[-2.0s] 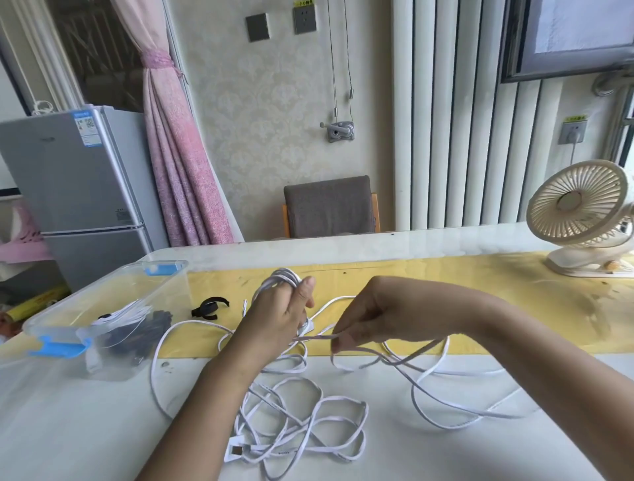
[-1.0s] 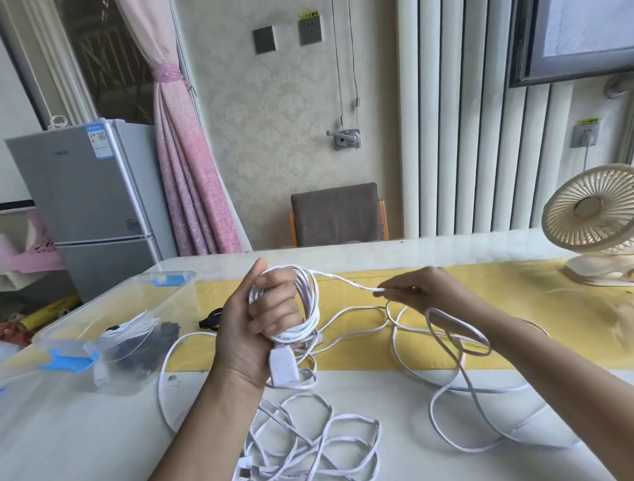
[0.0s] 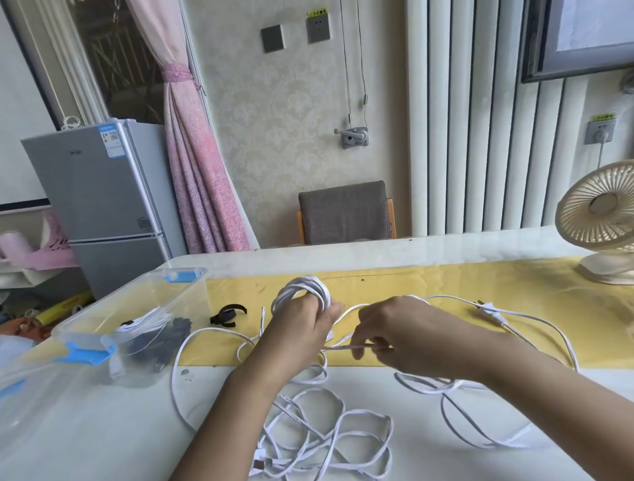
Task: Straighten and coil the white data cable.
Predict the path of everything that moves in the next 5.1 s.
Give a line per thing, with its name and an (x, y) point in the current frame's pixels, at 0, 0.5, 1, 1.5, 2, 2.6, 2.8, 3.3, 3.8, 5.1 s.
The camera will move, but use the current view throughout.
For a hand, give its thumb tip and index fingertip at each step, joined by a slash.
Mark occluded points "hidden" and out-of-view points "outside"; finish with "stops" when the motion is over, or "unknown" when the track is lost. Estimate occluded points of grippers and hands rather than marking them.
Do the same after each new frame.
white cable: (302, 291) (345, 338) (325, 305) (298, 299) (364, 330) (373, 339) (336, 309) (329, 302) (349, 301) (309, 291)
left hand: (339, 303)/(325, 325) (363, 291)/(343, 357) (306, 256)/(309, 282) (287, 253)/(303, 284) (371, 296)/(368, 361) (377, 285)/(371, 331) (326, 263)/(332, 284) (319, 256)/(334, 274) (388, 305)/(355, 344) (280, 252)/(304, 263)
right hand: (373, 337)/(346, 352) (441, 249)/(433, 261) (435, 285)/(428, 295) (391, 347)/(373, 354) (414, 287)/(398, 293) (453, 284)/(436, 284) (431, 303)/(421, 315) (408, 350)/(400, 372) (436, 302)/(426, 322) (415, 355)/(404, 370)

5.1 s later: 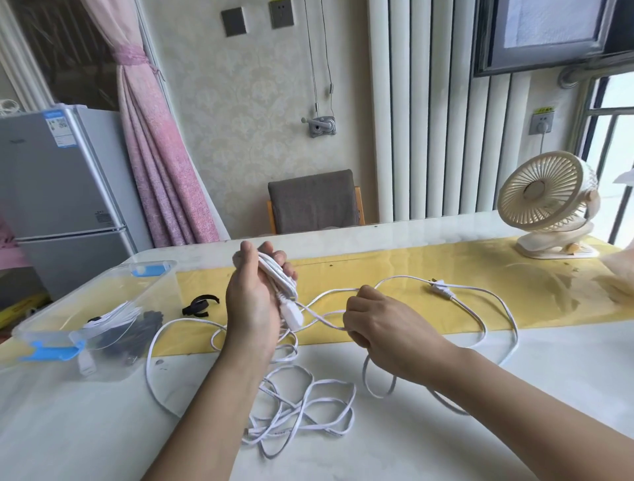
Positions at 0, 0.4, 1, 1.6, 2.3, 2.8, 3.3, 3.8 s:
white cable: (277, 278) (272, 264) (352, 339) (231, 264) (300, 286) (328, 332) (250, 279) (279, 289)
left hand: (249, 243)/(272, 252) (312, 275)/(298, 299) (370, 294)/(352, 351) (212, 242)/(205, 246) (335, 292)/(318, 326) (339, 281)/(324, 335) (239, 263)/(233, 259) (263, 245)/(287, 271)
right hand: (375, 329)/(365, 342) (368, 312)/(363, 334) (429, 272)/(414, 281) (406, 296)/(395, 309) (380, 300)/(371, 318) (429, 273)/(412, 281) (378, 314)/(378, 335) (361, 335)/(360, 360)

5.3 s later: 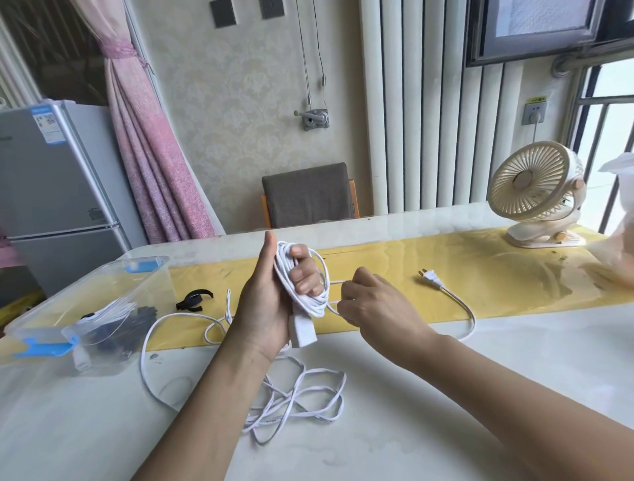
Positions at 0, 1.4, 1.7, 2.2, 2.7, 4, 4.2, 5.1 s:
white cable: (300, 285) (319, 326) (276, 286) (272, 337) (226, 271) (298, 290) (313, 325) (309, 330)
left hand: (272, 230)/(297, 257) (330, 282)/(312, 333) (270, 235)/(265, 271) (306, 308)/(283, 347) (198, 226)/(205, 246) (331, 283)/(313, 325) (331, 276)/(329, 330) (322, 307)/(308, 318)
right hand: (363, 306)/(356, 323) (424, 256)/(407, 265) (415, 272)/(401, 279) (445, 257)/(427, 261) (402, 295)/(394, 304) (321, 318)/(343, 333) (339, 289)/(348, 310) (320, 285)/(314, 293)

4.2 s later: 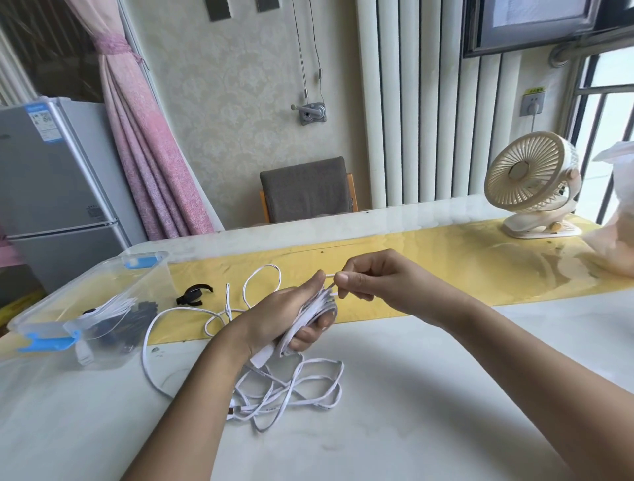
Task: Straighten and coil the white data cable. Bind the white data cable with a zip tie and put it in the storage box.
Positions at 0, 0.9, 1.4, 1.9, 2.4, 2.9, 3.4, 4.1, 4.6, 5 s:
white cable: (310, 315) (306, 320) (314, 282) (192, 272) (128, 262) (138, 262) (158, 268) (167, 275) (177, 279) (180, 285)
black velcro cable tie: (192, 295) (192, 295) (192, 295) (192, 295) (182, 295) (192, 287) (193, 287) (175, 249) (177, 297) (229, 290)
black velcro cable tie: (196, 292) (196, 292) (196, 292) (196, 292) (186, 296) (196, 294) (208, 301) (187, 275) (179, 317) (210, 352)
left hand: (327, 268)/(326, 320) (317, 297)/(304, 308) (322, 267)/(327, 266) (176, 252)/(180, 255) (109, 244)/(112, 250) (120, 245)/(122, 252) (139, 252)/(140, 257) (151, 255)/(153, 263) (167, 253)/(164, 285) (157, 252)/(155, 285)
right hand: (335, 279)/(344, 300) (316, 276)/(311, 284) (333, 246)/(320, 244) (227, 232)/(219, 242) (203, 291)/(199, 288) (196, 273)/(205, 281) (201, 272)/(206, 283) (196, 245)/(199, 250) (199, 289)/(186, 296) (226, 310)/(226, 313)

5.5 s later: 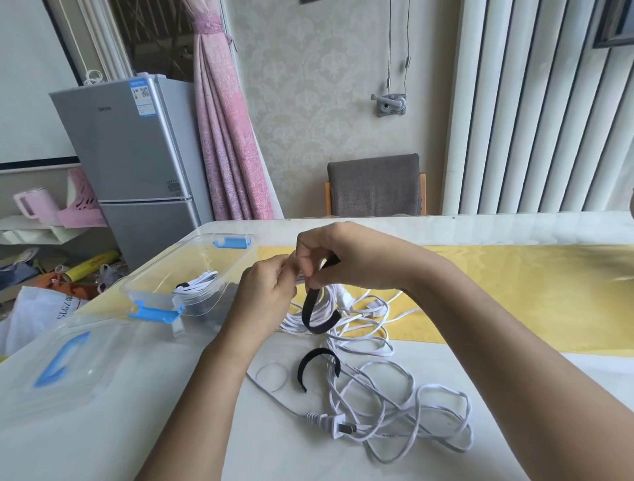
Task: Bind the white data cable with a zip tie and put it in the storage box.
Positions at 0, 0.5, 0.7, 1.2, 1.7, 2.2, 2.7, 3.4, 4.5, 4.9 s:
white cable: (305, 309) (321, 310) (326, 312) (324, 290) (321, 306) (309, 289) (314, 307) (321, 291) (329, 291) (327, 292)
black velcro cable tie: (311, 303) (311, 293) (310, 291) (304, 287) (294, 256) (277, 245) (298, 260) (306, 233) (327, 253) (327, 261)
left hand: (294, 259)/(296, 286) (315, 251)/(315, 292) (336, 281)/(322, 300) (322, 257)/(318, 275) (318, 250)/(311, 274) (315, 250)/(293, 260) (329, 269)/(300, 263) (318, 264)/(309, 255) (338, 275)/(322, 265) (337, 270)/(310, 259)
right hand: (317, 288)/(310, 278) (318, 279)/(313, 251) (316, 277)/(303, 251) (306, 285)/(313, 267) (303, 294)/(309, 294) (305, 252)/(298, 261) (306, 259)/(303, 264) (308, 242)/(313, 243) (323, 260)/(326, 255) (314, 249)/(331, 263)

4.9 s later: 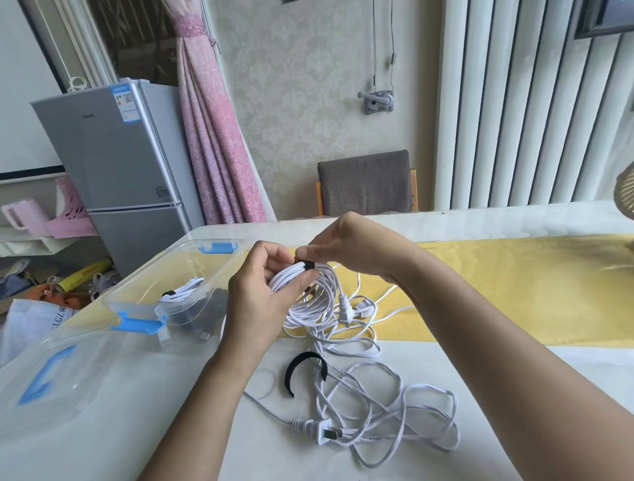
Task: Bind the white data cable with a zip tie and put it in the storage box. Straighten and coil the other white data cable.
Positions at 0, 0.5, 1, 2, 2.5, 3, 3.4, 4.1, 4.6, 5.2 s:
white cable: (309, 296) (311, 295) (298, 301) (297, 310) (315, 310) (320, 312) (316, 304) (309, 311) (290, 274) (199, 280)
black velcro cable tie: (307, 265) (301, 276) (292, 286) (283, 271) (302, 277) (308, 278) (301, 271) (297, 259) (293, 250) (187, 261)
left hand: (320, 273)/(291, 263) (306, 260)/(286, 254) (292, 260)/(289, 287) (283, 269)/(293, 288) (299, 270)/(309, 294) (313, 274)/(321, 290) (318, 278)/(310, 285) (312, 295)/(285, 270) (290, 259)/(279, 233) (172, 265)/(164, 271)
right hand: (296, 252)/(315, 266) (287, 239)/(296, 251) (290, 257)/(291, 255) (284, 278)/(285, 275) (299, 270)/(296, 264) (307, 271)/(304, 262) (300, 261)/(296, 268) (271, 257)/(306, 267) (288, 224)/(325, 267) (321, 327)/(320, 298)

